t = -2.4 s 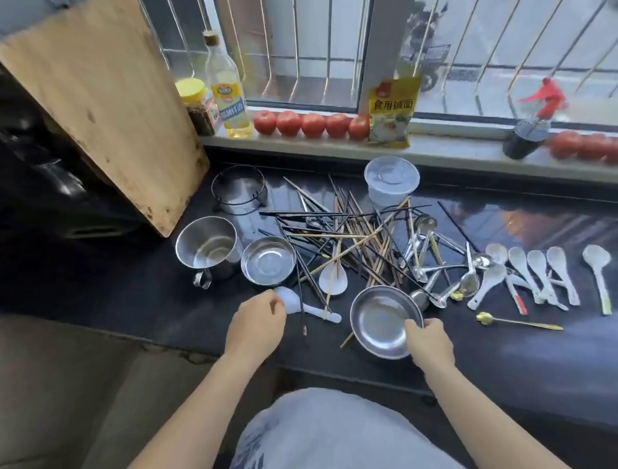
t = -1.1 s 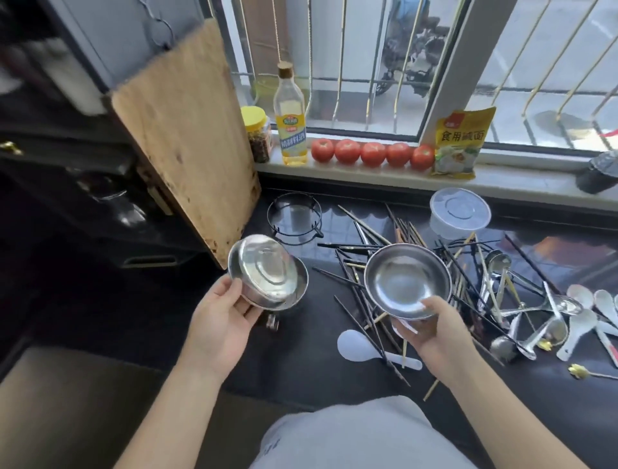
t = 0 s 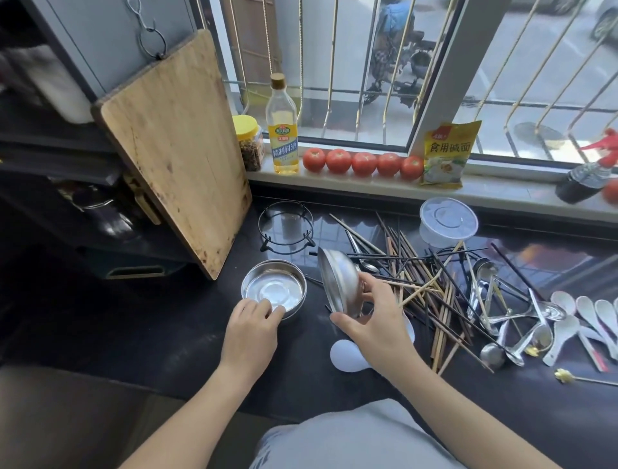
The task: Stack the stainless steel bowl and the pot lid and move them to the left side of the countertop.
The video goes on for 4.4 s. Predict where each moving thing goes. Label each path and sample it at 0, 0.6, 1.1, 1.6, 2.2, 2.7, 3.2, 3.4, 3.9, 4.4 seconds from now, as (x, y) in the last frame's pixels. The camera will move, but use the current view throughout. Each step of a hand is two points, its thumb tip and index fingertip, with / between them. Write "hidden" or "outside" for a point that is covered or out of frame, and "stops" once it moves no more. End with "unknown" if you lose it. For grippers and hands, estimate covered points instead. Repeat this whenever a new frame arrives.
small stainless steel bowl: (274, 288) (261, 294) hidden hidden hidden hidden hidden hidden hidden hidden
domed stainless steel pot lid: (341, 283) (293, 280) (262, 290) (270, 288) stops
stainless steel pot with handle: (277, 308) (277, 308) (256, 322) (268, 315) stops
round clear plastic tub: (447, 222) (447, 222) (447, 222) (447, 222) (447, 222) (447, 222) (464, 223) (456, 227) (361, 251) (349, 237)
pile of black and wooden chopsticks: (410, 276) (410, 276) (410, 276) (406, 273) (464, 272) (543, 240) (549, 212) (549, 212) (549, 212) (508, 262)
left hand: (255, 323)/(272, 317) (259, 338)/(266, 320) (243, 340)/(243, 303) (329, 337)/(337, 312) (405, 324)/(386, 308) (423, 275)/(411, 246) (393, 287)/(380, 261) (429, 302)/(422, 273) (365, 244)/(359, 245) (345, 245)/(334, 248)
right hand: (332, 315)/(356, 273) (298, 320)/(300, 270) (273, 318)/(258, 292) (349, 297)/(355, 266) (444, 316)/(437, 285) (483, 299)/(476, 282) (505, 236)/(500, 233) (509, 222)/(505, 226) (395, 240)/(393, 249) (449, 258)/(444, 243)

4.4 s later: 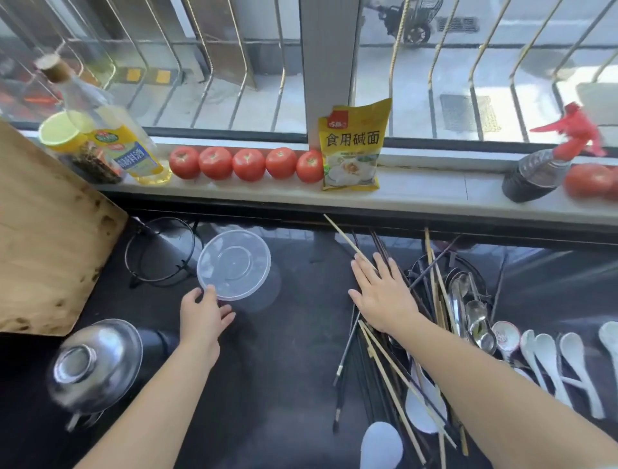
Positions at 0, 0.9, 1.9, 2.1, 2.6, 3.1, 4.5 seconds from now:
black wire ring stand: (449, 280) (460, 280) (593, 300) (582, 317) outside outside (71, 239)
pile of black and wooden chopsticks: (401, 319) (416, 332) stops
left hand: (211, 288)/(207, 286) (308, 398)/(292, 362) (294, 416)/(289, 375) (299, 410)/(291, 375) (183, 426)/(201, 421) outside/(4, 366) (114, 254)/(124, 263)
right hand: (354, 288)/(358, 262) (499, 281)/(498, 274) outside (603, 346)/(595, 333) (287, 413)/(278, 402) (94, 378)/(96, 372) (185, 251)/(190, 255)

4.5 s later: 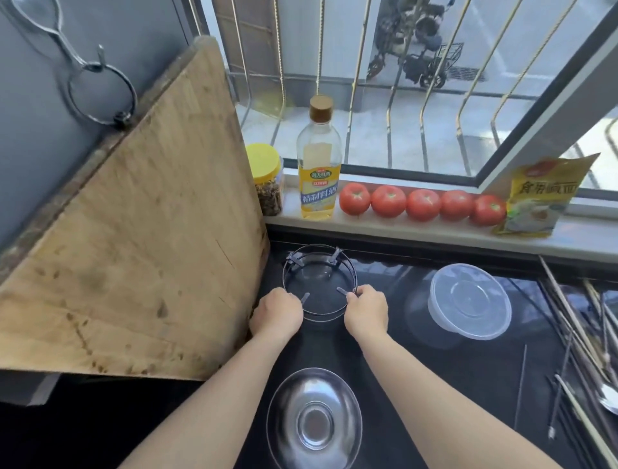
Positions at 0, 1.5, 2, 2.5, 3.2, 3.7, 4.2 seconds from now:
domed stainless steel pot lid: (314, 421) (314, 425) (314, 428) (327, 356) (318, 263) stops
stainless steel pot with handle: hidden outside outside (324, 404) (315, 297) stops
round clear plastic tub: (468, 302) (468, 302) (468, 302) (468, 302) (468, 302) (381, 269) (376, 264)
black wire ring stand: (321, 284) (324, 300) (321, 313) stops
left hand: (285, 293)/(284, 302) (299, 313)/(299, 316) (293, 307)/(293, 315) (292, 335)/(297, 328) (301, 350)/(306, 347) (322, 344)/(319, 312) (336, 388)/(327, 357)
right hand: (355, 292)/(353, 295) (347, 405)/(357, 378) (337, 417)/(346, 401) (357, 332)/(354, 346) (468, 350)/(453, 355) (395, 307)/(407, 273) (440, 377)/(433, 358)

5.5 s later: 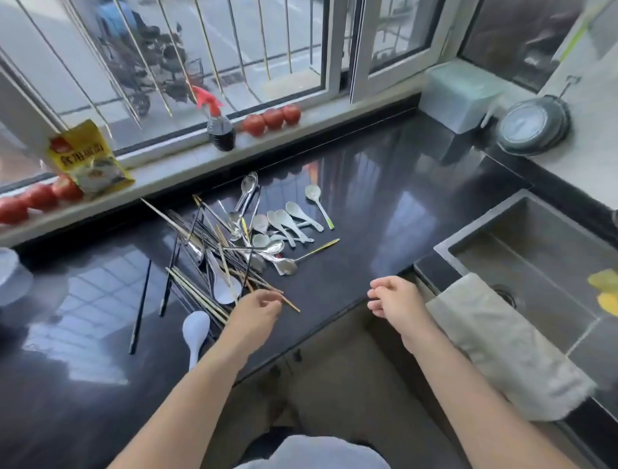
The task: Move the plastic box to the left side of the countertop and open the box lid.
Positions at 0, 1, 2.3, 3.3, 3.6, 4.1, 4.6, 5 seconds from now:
translucent plastic box with handle: (454, 106) (454, 106) (454, 106) (452, 97) (452, 100) (387, 147) (284, 200) (112, 330)
mint green box lid: (465, 81) (465, 81) (465, 81) (465, 78) (464, 78) (389, 130) (279, 181) (78, 314)
white plastic rice paddle: (195, 336) (217, 298) hidden hidden hidden hidden hidden (202, 302)
white spoon with green handle: (318, 202) (309, 192) (249, 202) stops
left hand: (278, 303)/(283, 301) (205, 298)/(188, 286) (229, 214)/(225, 212) (386, 104)/(384, 108) (390, 121)/(389, 126) (346, 119)/(332, 128) (232, 232)/(236, 237) outside/(23, 405)
right hand: (382, 293)/(371, 290) (319, 216)/(321, 211) (320, 184)/(313, 177) (475, 91)/(469, 107) (474, 93)/(478, 103) (418, 154)/(415, 149) (317, 155)/(330, 176) (131, 261)/(166, 264)

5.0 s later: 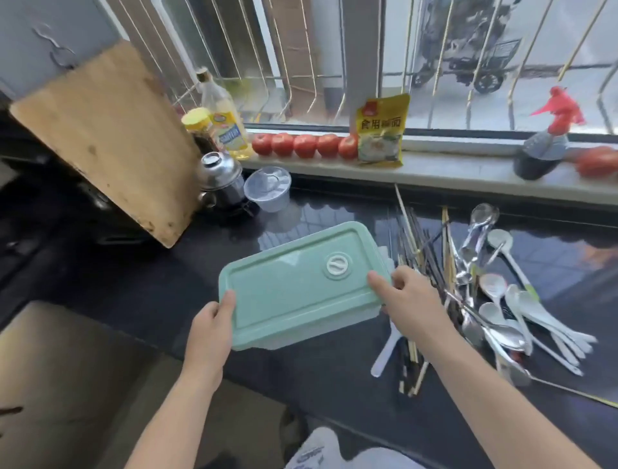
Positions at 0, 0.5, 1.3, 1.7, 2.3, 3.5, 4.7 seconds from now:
translucent plastic box with handle: (314, 311) (187, 297) (173, 277) (187, 290) (180, 285) (166, 285) (192, 273)
mint green box lid: (304, 284) (173, 278) (143, 261) (155, 268) (150, 265) (149, 270) (100, 265)
left hand: (229, 291)/(238, 316) (175, 281)/(171, 278) (179, 300)/(173, 270) (181, 311)/(169, 300) (185, 293)/(173, 295) (187, 293)/(176, 296) (125, 279)/(121, 286)
right hand: (369, 271)/(394, 293) (178, 362)/(182, 379) (291, 365)/(299, 338) (300, 368)/(305, 350) (287, 356)/(300, 337) (262, 364)/(281, 336) (198, 300)/(227, 285)

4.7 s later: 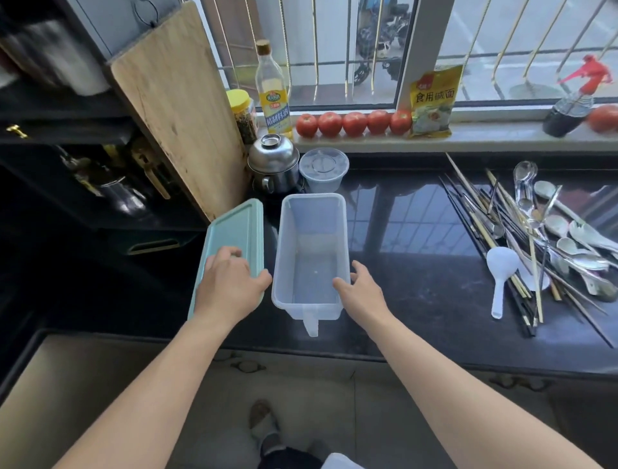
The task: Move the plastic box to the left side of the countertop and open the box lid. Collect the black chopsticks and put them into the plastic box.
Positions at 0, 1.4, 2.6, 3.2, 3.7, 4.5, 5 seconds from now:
translucent plastic box with handle: (312, 254) (358, 243) (281, 242) (298, 246) stops
mint green box lid: (230, 256) (242, 256) (348, 250) (341, 251) stops
white plastic rice paddle: (501, 274) (501, 274) (501, 274) (497, 277) (497, 291) (542, 262) (542, 262)
black chopstick: hidden hidden (462, 220) (462, 220) (462, 220) (471, 244) (469, 271)
left hand: (263, 267)/(248, 279) (252, 276)/(232, 286) (321, 273)/(319, 272) (426, 269)/(412, 245) (408, 271)/(403, 250) (421, 259)/(422, 258) (423, 256)/(416, 256)
right hand: (338, 277)/(352, 260) (380, 267)/(374, 268) (374, 253)/(374, 242) (526, 257)/(509, 246) (486, 239)/(483, 241) (486, 246)/(484, 247) (486, 247)/(487, 250)

